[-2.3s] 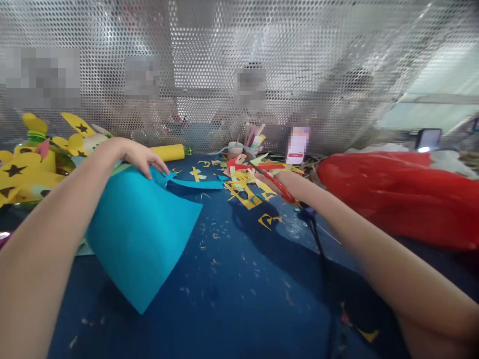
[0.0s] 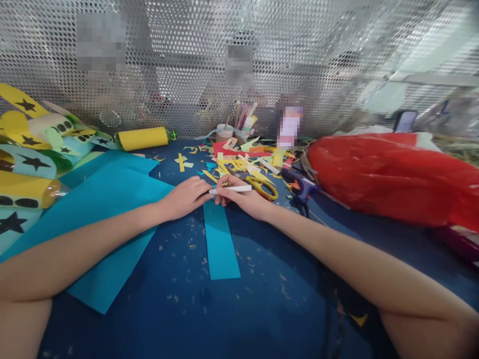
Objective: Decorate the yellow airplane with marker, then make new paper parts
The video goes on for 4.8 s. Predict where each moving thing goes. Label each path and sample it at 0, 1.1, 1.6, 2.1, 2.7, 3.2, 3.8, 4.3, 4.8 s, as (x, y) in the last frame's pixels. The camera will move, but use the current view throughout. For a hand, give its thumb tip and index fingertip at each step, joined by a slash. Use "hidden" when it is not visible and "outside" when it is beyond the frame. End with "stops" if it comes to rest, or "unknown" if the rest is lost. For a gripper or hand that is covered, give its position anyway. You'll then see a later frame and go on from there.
blue paper strip: (220, 237) (220, 237) (220, 237) (226, 236) (233, 245) stops
white marker with black cap: (232, 189) (229, 192) (227, 185) (239, 182) (230, 190) (230, 192) (228, 192) (231, 188) (238, 186)
left hand: (216, 197)/(211, 199) (213, 197)/(208, 200) (215, 193)/(206, 187) (204, 224)/(219, 212) (206, 236)/(225, 218) stops
right hand: (216, 187)/(220, 190) (215, 189)/(224, 193) (230, 173)/(234, 183) (229, 172)/(236, 179) (219, 182)/(234, 188) (218, 184)/(232, 190) (218, 184)/(231, 190) (220, 179)/(234, 186) (232, 180)/(242, 183)

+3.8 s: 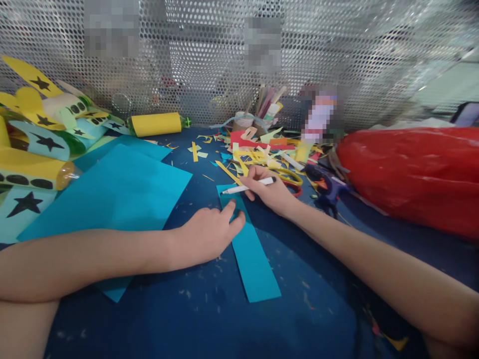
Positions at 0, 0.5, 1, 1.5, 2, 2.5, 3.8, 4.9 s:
blue paper strip: (249, 243) (249, 243) (249, 243) (249, 243) (249, 243) (249, 243) (249, 243) (245, 255)
white marker with black cap: (249, 185) (252, 182) (259, 180) (264, 179) (266, 177) (251, 186) (268, 182) (268, 177)
left hand: (222, 232)/(240, 213) (221, 233)/(241, 214) (220, 233)/(240, 214) (220, 232)/(241, 213) (219, 231)/(240, 214) (218, 233)/(240, 213) (217, 232)/(240, 213) (223, 229)/(246, 223)
right hand: (238, 176)/(252, 184) (240, 171)/(255, 179) (252, 173)/(264, 177) (256, 172)/(271, 175) (258, 167)/(274, 175) (241, 174)/(256, 184) (261, 168)/(276, 179) (265, 158)/(271, 177)

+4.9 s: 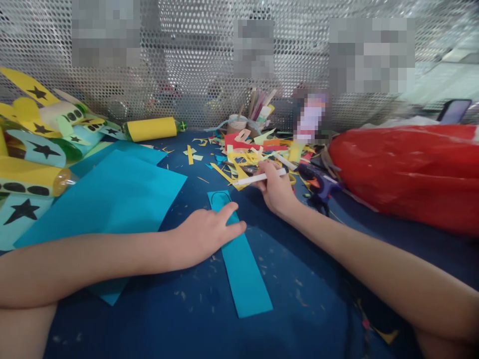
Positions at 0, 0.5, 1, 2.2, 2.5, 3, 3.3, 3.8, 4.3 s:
blue paper strip: (239, 255) (265, 209) (243, 222) (241, 239) stops
white marker with black cap: (260, 177) (265, 168) (261, 170) (243, 187) (242, 189) (242, 187) (245, 186) (253, 184) (256, 184)
left hand: (217, 230)/(241, 224) (228, 193)/(229, 194) (239, 218)/(224, 235) (219, 222)/(236, 213) stops
right hand: (257, 159)/(262, 178) (262, 153)/(259, 160) (247, 167)/(249, 164) (230, 184)/(241, 186) (229, 186)/(239, 188) (228, 185)/(238, 186) (232, 183)/(242, 184) (241, 182)/(250, 182) (243, 181)/(256, 182)

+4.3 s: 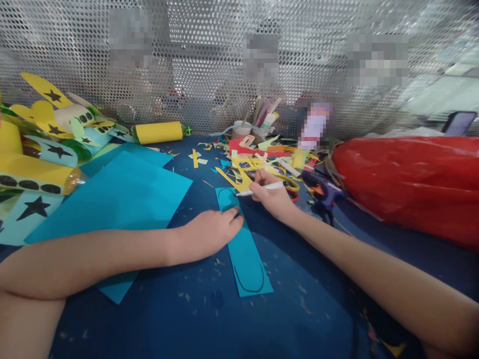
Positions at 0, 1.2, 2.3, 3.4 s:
white marker with black cap: (260, 189) (253, 181) (244, 188) (283, 155)
left hand: (225, 226)/(241, 217) (218, 191)/(222, 179) (225, 194)/(224, 192) (228, 195)/(225, 178)
right hand: (247, 186)/(260, 188) (256, 165)/(264, 180) (244, 176)/(255, 183) (275, 157)/(277, 156)

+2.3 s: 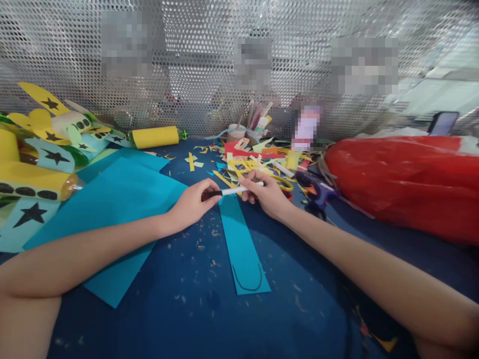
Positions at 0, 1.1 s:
white marker with black cap: (238, 189) (276, 157)
left hand: (220, 196)/(219, 194) (224, 197)/(220, 181)
right hand: (238, 178)/(249, 185) (268, 159)/(270, 158)

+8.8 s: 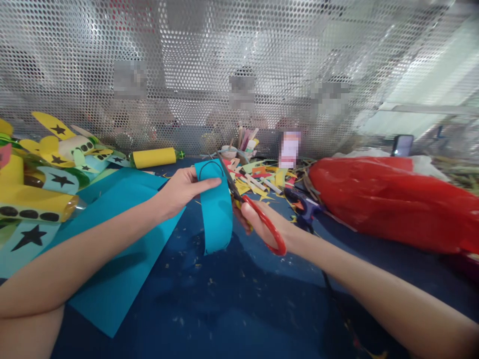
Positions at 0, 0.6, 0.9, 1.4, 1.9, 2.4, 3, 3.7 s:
blue paper strip: (216, 207) (217, 208) (216, 208) (209, 208) (209, 208) (200, 202) (195, 196) (205, 174)
red and yellow handled scissors: (245, 206) (245, 207) (245, 207) (246, 204) (246, 204) (247, 201) (247, 200) (248, 197)
left hand: (224, 180)/(221, 183) (225, 181)/(217, 186) (225, 181)/(220, 183) (223, 177)/(220, 181) (223, 178)/(220, 181) (219, 175)/(216, 179) (217, 171)/(212, 178) (235, 202)/(228, 215)
right hand: (235, 202)/(246, 220) (234, 200)/(248, 222) (234, 201)/(248, 223) (235, 200)/(248, 220) (236, 199)/(251, 219) (237, 197)/(254, 218) (237, 194)/(254, 221) (236, 190)/(252, 215)

